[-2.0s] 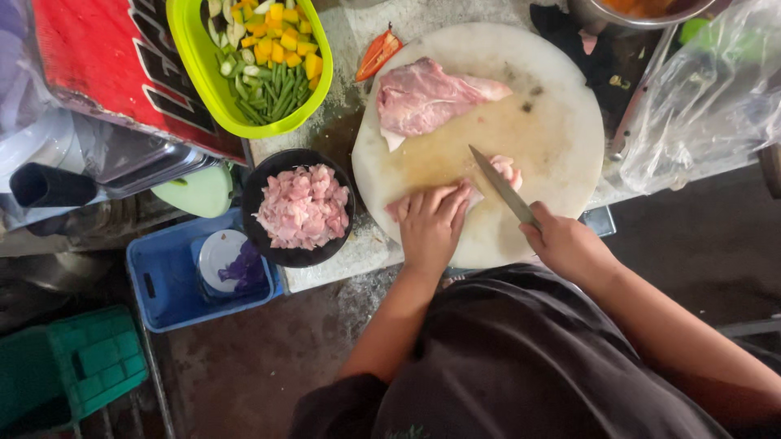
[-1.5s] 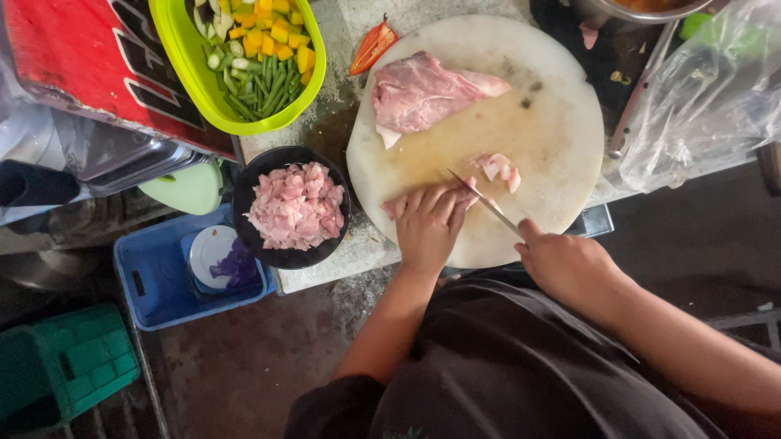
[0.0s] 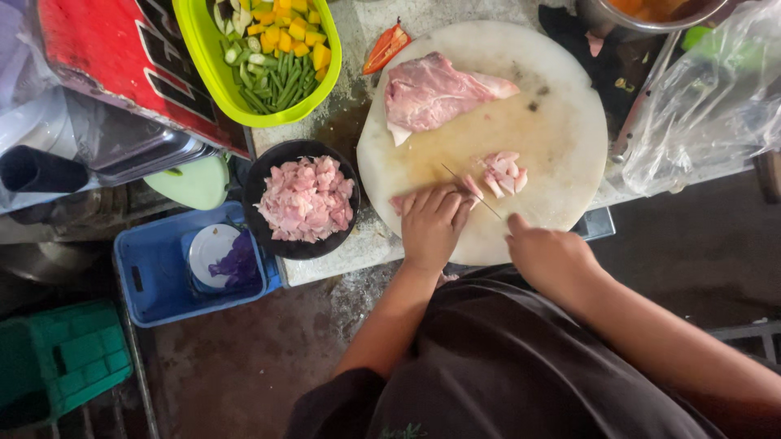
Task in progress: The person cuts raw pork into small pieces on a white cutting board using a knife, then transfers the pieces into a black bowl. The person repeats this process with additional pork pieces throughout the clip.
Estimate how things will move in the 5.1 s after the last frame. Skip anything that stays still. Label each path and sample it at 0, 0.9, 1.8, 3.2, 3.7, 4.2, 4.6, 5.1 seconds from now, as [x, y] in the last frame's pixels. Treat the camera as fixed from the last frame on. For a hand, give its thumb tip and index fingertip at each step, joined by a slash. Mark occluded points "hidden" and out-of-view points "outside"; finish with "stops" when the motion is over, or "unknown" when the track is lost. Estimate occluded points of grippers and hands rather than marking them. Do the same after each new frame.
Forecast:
kitchen knife: [481, 200] [505, 197] [493, 212] [456, 168] [469, 170] [504, 198] [518, 196] [518, 191]
small strip of raw pork: [434, 199] [434, 198] [434, 196] [440, 192] [438, 191] [444, 196] [456, 203] [432, 195]
left hand: [469, 202]/[462, 201] [466, 205]/[466, 198] [464, 205]/[461, 202] [470, 195]/[464, 193] [468, 193]/[464, 190] [466, 207]/[447, 182] [449, 215]/[440, 202] [447, 209]/[437, 193]
right hand: [505, 239]/[517, 228] [530, 243]/[542, 235] [513, 245]/[519, 234] [493, 212]/[499, 192] [494, 208]/[499, 173] [524, 232]/[537, 220] [534, 229]/[543, 224] [535, 225]/[541, 220]

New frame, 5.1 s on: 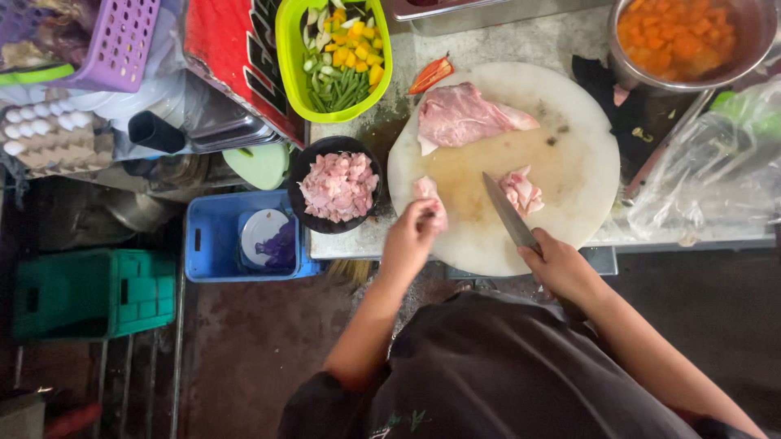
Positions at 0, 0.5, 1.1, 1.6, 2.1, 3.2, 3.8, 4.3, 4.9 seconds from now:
kitchen knife: [510, 216] [502, 219] [446, 218] [453, 214] [512, 201] [503, 213] [461, 210] [442, 184] [472, 210]
small strip of raw pork: [430, 202] [438, 211] [435, 212] [430, 215] [453, 202] [446, 202] [444, 197] [438, 198] [436, 200]
left hand: [440, 217]/[435, 202] [457, 222]/[443, 209] [419, 207]/[409, 198] [413, 212]/[410, 201] [450, 201]/[452, 192] [441, 195]/[433, 188] [438, 190]/[434, 187] stops
right hand: [520, 249]/[529, 247] [514, 250]/[525, 246] [476, 248]/[482, 234] [475, 238]/[480, 224] [519, 239]/[530, 241] [510, 249]/[526, 242] [474, 246]/[489, 240] [461, 214]/[462, 192] [483, 240]/[494, 234]

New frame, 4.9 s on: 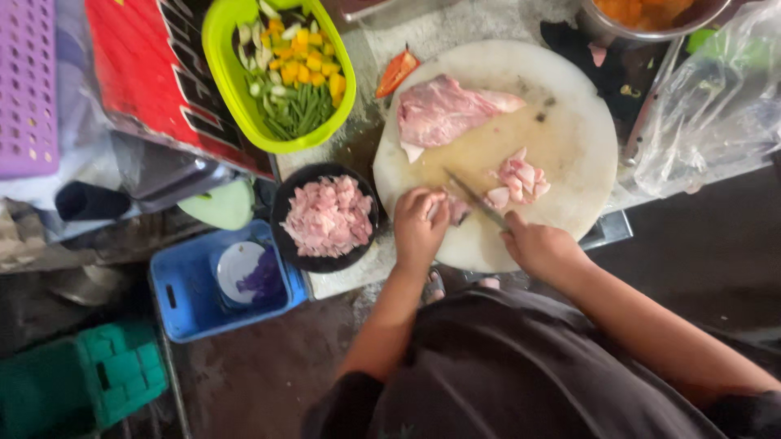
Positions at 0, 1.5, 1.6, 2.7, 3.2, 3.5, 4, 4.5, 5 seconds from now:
kitchen knife: [482, 205] [468, 210] [463, 213] [468, 208] [448, 201] [470, 222] [454, 210] [428, 192] [479, 197]
small strip of raw pork: [450, 209] [448, 213] [444, 212] [444, 212] [435, 212] [442, 214] [439, 217] [435, 213] [444, 215]
left hand: [445, 202]/[441, 197] [439, 208]/[432, 203] [439, 207]/[432, 205] [440, 211]/[433, 201] [443, 209]/[435, 206] [441, 210]/[433, 205] [440, 214]/[433, 210] stops
right hand: [502, 235]/[510, 224] [495, 246]/[505, 233] [494, 250]/[504, 237] [496, 246]/[506, 232] [474, 236]/[478, 218] [491, 252]/[498, 239] [486, 247]/[493, 228] [465, 228]/[466, 215] [497, 231]/[503, 207]

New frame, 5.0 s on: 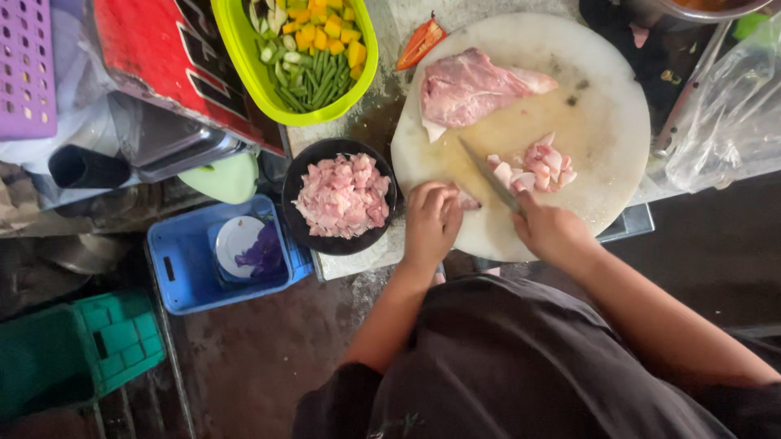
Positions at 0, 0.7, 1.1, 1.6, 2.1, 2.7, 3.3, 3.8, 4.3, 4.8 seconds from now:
kitchen knife: [494, 182] [485, 218] [452, 186] [466, 204] [452, 192] [472, 195] [492, 197] [502, 195] [482, 200] [462, 184]
small strip of raw pork: [460, 199] [452, 196] [448, 197] [444, 200] [441, 199] [450, 200] [458, 200] [461, 206] [469, 197] [460, 191]
left hand: [458, 204]/[452, 196] [452, 198]/[447, 196] [454, 200]/[447, 197] [450, 202]/[445, 203] [448, 202]/[443, 202] [458, 211]/[452, 199] [456, 211]/[451, 187] [461, 221]/[461, 185] [470, 198]/[463, 191] [466, 201]/[464, 196]
right hand: [512, 218]/[519, 194] [514, 257]/[526, 245] [470, 210]/[473, 194] [494, 245]/[503, 231] [473, 233]/[483, 212] [495, 226]/[493, 202] [513, 236]/[525, 220] [522, 231]/[536, 222] [511, 236]/[521, 223] [500, 215]/[500, 202]

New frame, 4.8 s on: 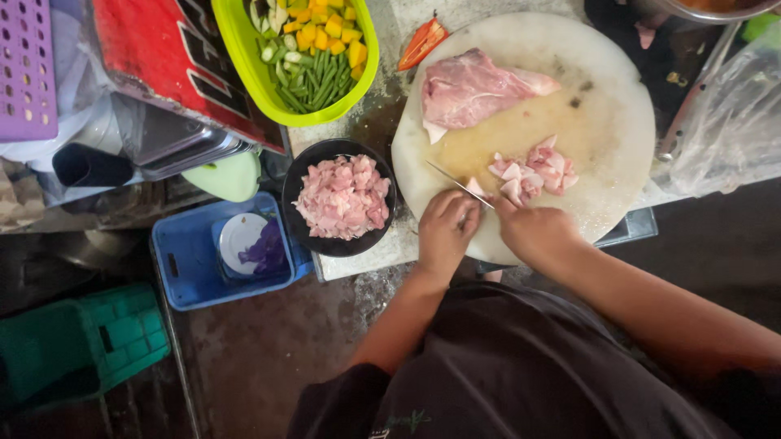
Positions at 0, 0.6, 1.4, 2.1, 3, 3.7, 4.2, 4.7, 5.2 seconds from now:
kitchen knife: [469, 190] [460, 178] [485, 201] [477, 198] [495, 212] [481, 202] [491, 210] [500, 222] [499, 221]
small strip of raw pork: [467, 198] [466, 208] [461, 204] [460, 207] [474, 209] stops
right hand: [506, 223]/[506, 209] [495, 219]/[498, 191] [514, 241]/[520, 222] [507, 233]/[508, 219] [525, 251]/[534, 238] [515, 241]/[520, 219] [521, 251]/[528, 233] [530, 261]/[538, 247] [525, 257]/[532, 244]

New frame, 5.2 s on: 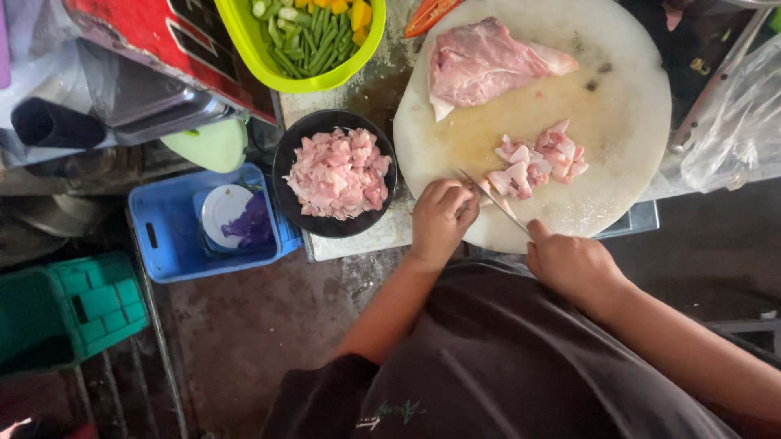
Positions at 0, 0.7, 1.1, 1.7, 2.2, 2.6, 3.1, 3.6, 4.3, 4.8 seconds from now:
kitchen knife: [500, 205] [487, 190] [463, 163] [490, 182] [461, 162] [461, 154] [471, 155] [503, 183] [480, 196] [461, 160]
small strip of raw pork: [477, 194] [471, 194] [468, 186] [472, 179] [469, 181] [469, 180] [472, 185] [475, 194] [462, 189] [457, 181]
left hand: [475, 196]/[467, 197] [476, 200]/[468, 198] [475, 204]/[470, 198] [474, 191]/[467, 183] [472, 193]/[470, 182] [474, 193]/[472, 182] [478, 196]/[474, 186] [457, 212]/[480, 189] [469, 195]/[461, 191] [462, 194]/[456, 191]
right hand: [526, 243]/[534, 229] [515, 226]/[516, 205] [496, 210]/[493, 186] [518, 221]/[524, 200] [506, 205]/[504, 184] [498, 202]/[507, 183] [494, 193]/[500, 188] [518, 219]/[528, 204] [505, 241]/[515, 231] [489, 213]/[496, 200]

